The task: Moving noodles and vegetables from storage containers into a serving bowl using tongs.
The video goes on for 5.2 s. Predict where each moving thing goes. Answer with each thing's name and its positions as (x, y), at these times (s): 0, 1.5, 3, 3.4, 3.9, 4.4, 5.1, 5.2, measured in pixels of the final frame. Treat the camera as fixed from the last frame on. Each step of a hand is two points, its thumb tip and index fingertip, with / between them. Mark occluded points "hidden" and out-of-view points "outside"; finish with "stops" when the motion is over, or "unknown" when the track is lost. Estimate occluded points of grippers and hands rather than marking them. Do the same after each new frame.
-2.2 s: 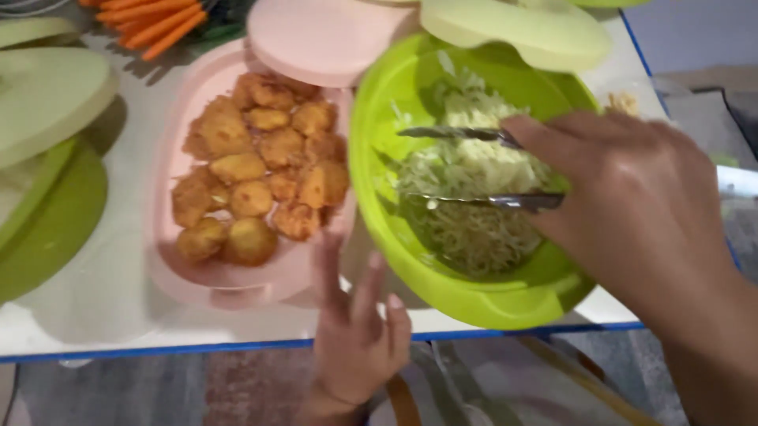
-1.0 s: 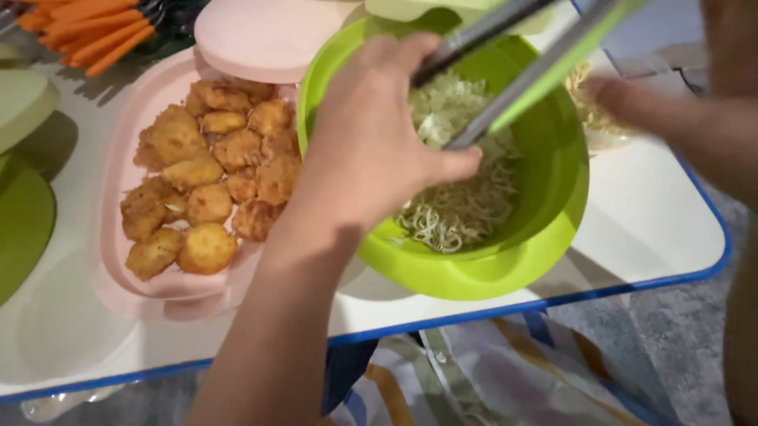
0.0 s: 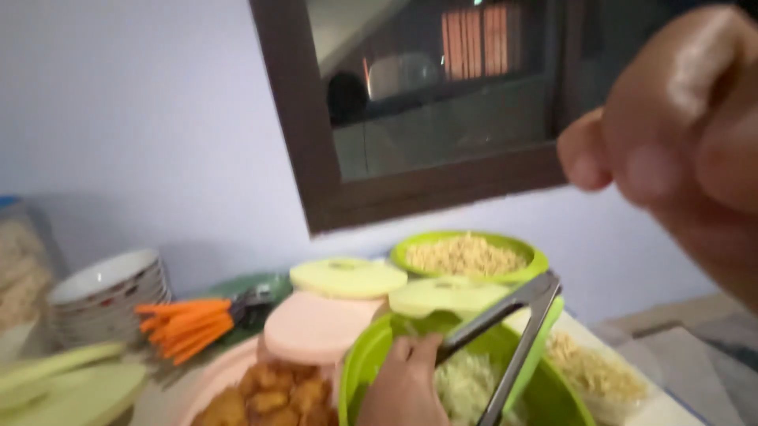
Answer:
metal tongs with green grips: (507, 337) (578, 253) (510, 267) (518, 265) (475, 284) (503, 277) (454, 274) (465, 264)
left hand: (463, 397)/(434, 335) (391, 366)/(386, 312) (392, 388)/(378, 321) stops
right hand: (737, 200)/(726, 210) (585, 283)/(567, 238) (500, 320)/(476, 265) (512, 298)/(492, 240) (461, 348)/(439, 305) (485, 336)/(470, 299) (441, 321)/(440, 285) (445, 314)/(448, 280)

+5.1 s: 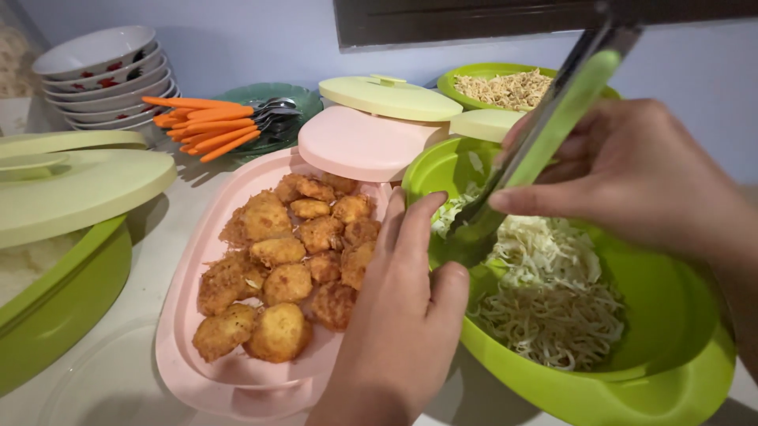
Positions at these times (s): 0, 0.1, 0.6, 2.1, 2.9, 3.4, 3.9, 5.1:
metal tongs with green grips: (545, 136) (561, 125) (553, 161) (664, 220) (654, 197) (639, 181) (671, 167) (627, 139)
right hand: (518, 195)/(517, 154) (521, 188)/(527, 148) (536, 209)/(530, 160) (668, 286)/(611, 213) (656, 259)/(614, 187) (619, 242)/(587, 176) (646, 218)/(625, 156) (572, 190)/(592, 122)

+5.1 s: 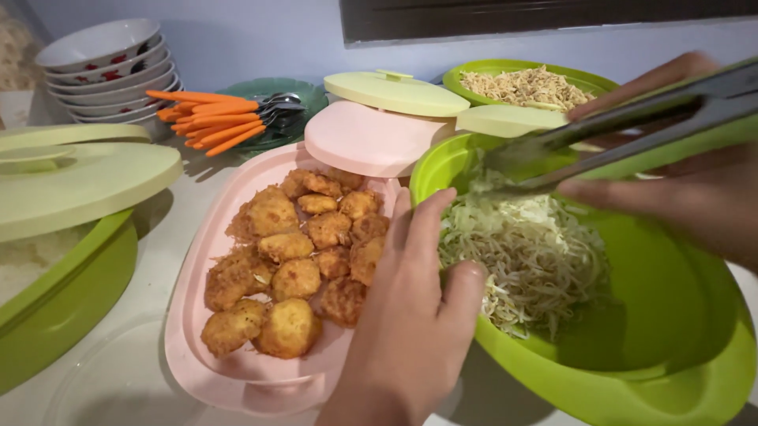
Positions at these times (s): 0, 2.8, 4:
metal tongs with green grips: (634, 133) (668, 184) (659, 156)
left hand: (466, 263)/(444, 192) (464, 258)/(454, 191) (441, 378)/(404, 289)
right hand: (578, 183)/(598, 115) (669, 213)/(680, 140) (664, 175)/(709, 115)

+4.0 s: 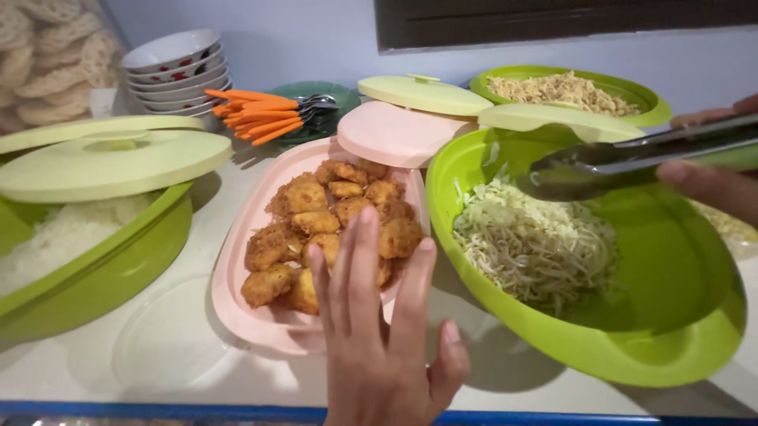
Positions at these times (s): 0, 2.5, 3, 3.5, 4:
metal tongs with green grips: (663, 154) (622, 165) (592, 162) (592, 159) (628, 126)
left hand: (445, 320)/(417, 244) (455, 325)/(473, 248) (463, 338)/(482, 257) stops
right hand: (667, 171)/(711, 115) (646, 180)/(663, 145) (572, 184)/(610, 118) (582, 179)/(605, 139) (647, 135)/(675, 108)

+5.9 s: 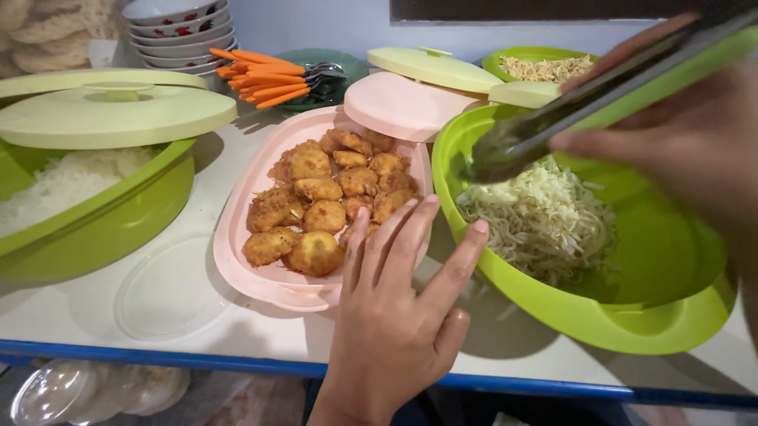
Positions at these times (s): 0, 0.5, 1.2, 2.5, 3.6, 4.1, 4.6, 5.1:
metal tongs with green grips: (610, 95) (665, 120) (672, 159) (596, 237) (604, 185) (723, 36) outside hidden
left hand: (458, 305)/(483, 226) (460, 304)/(483, 226) (496, 338)/(499, 231) (560, 350)/(500, 237) (582, 236)/(514, 157) outside (179, 154)/(202, 169) unknown
right hand: (570, 135)/(601, 70) (642, 167)/(667, 84) (634, 204)/(712, 91) unknown

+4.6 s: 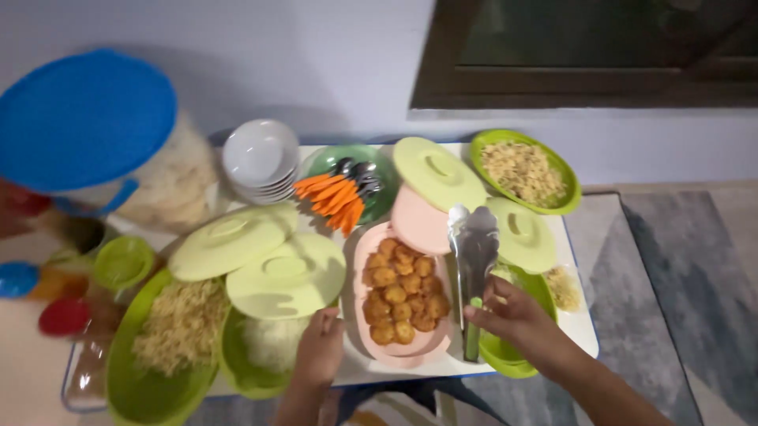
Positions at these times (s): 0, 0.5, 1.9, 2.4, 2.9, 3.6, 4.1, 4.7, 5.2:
metal tongs with green grips: (474, 278) (355, 316) (365, 336) (371, 309) (282, 344) (250, 336) (277, 333) (325, 312) (336, 295)
pale green oval lid: (285, 277) (285, 277) (285, 277) (285, 277) (285, 277) (338, 262) (326, 236) stops
left hand: (337, 321)/(335, 313) (352, 306)/(337, 295) (351, 380)/(359, 355) (279, 372)/(287, 357) (306, 346)/(309, 337) (262, 353)/(259, 326) (289, 345)/(291, 336) (334, 327)/(325, 315) (302, 354)/(307, 361)
right hand: (469, 314)/(489, 314) (363, 348)/(365, 336) (358, 353)/(368, 339) (363, 337)/(364, 323) (283, 402)/(290, 336) (366, 256)/(359, 260) (332, 292)/(319, 294) (329, 356)/(336, 319) (350, 331)/(361, 310)

